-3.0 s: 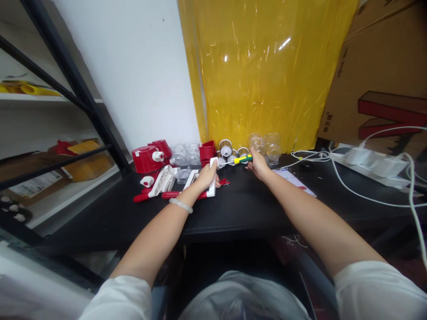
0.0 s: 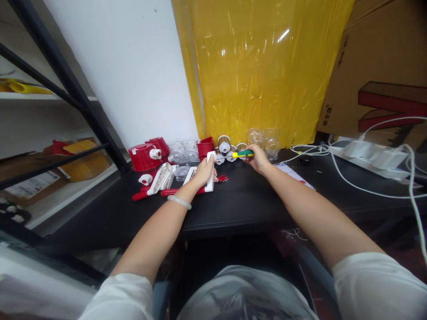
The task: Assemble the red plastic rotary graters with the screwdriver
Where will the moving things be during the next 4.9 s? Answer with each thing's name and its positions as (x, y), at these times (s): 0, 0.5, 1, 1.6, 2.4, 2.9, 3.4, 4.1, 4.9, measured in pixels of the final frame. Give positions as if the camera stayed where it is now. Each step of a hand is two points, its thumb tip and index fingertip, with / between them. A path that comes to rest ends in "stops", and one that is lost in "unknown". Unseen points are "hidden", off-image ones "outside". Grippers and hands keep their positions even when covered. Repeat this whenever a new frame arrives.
right hand: (247, 145)/(248, 150) (245, 144)/(249, 148) (247, 143)/(250, 147) (248, 141)/(249, 147) (246, 143)/(250, 147) (246, 144)/(250, 147) (247, 140)/(253, 144) (246, 138)/(252, 144) (249, 136)/(254, 143)

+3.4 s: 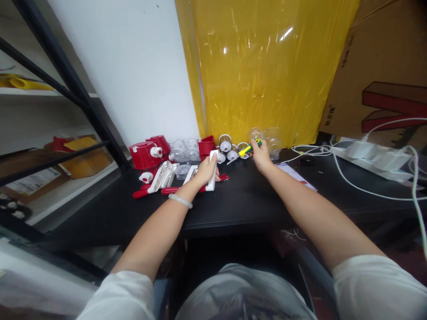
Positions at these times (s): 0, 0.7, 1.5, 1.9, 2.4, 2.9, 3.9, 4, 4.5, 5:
green and yellow screwdriver: (246, 150) (242, 148) (244, 147) (243, 148) (243, 151) (241, 152) (247, 146) (249, 145) (246, 141) (241, 145)
white grater frame with red handle: (212, 172) (213, 170) (213, 170) (212, 172) (211, 169) (212, 170) (211, 169) (211, 167) (202, 158) (201, 159)
left hand: (217, 152)/(217, 160) (214, 150)/(219, 160) (216, 150)/(216, 160) (219, 153)/(217, 161) (225, 166)/(216, 157) (224, 170)/(219, 160) (220, 162)/(217, 159) (220, 160)/(217, 158) (223, 154)/(210, 151) (222, 155)/(204, 150)
right hand: (249, 138)/(254, 143) (248, 137)/(254, 142) (251, 135)/(255, 141) (250, 136)/(254, 142) (248, 137)/(253, 142) (244, 139)/(250, 144) (255, 135)/(259, 141) (258, 133)/(260, 140) (258, 125)/(257, 131) (253, 130)/(255, 132)

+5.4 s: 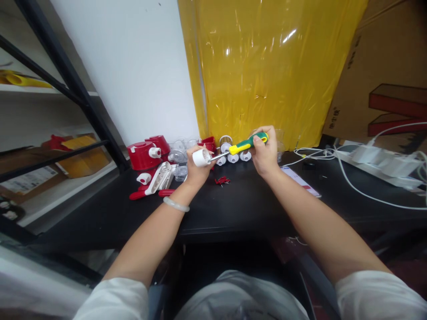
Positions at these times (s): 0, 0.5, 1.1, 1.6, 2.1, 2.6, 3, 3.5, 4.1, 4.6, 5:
green and yellow screwdriver: (240, 148) (241, 145) (240, 150) (243, 144) (239, 152) (237, 158) stops
white grater frame with red handle: (199, 159) (201, 156) (198, 161) (203, 153) (210, 173) (209, 177) (209, 177) (209, 176) (209, 174) (209, 177) (209, 178)
left hand: (219, 157)/(201, 151) (219, 159)/(201, 148) (214, 169)/(202, 153) (213, 158)/(205, 148) (216, 150)/(214, 160) (216, 155)/(216, 165) (215, 155)/(216, 166) (215, 155)/(213, 162) (218, 157)/(214, 160) (216, 156)/(214, 162) (214, 157)/(215, 164)

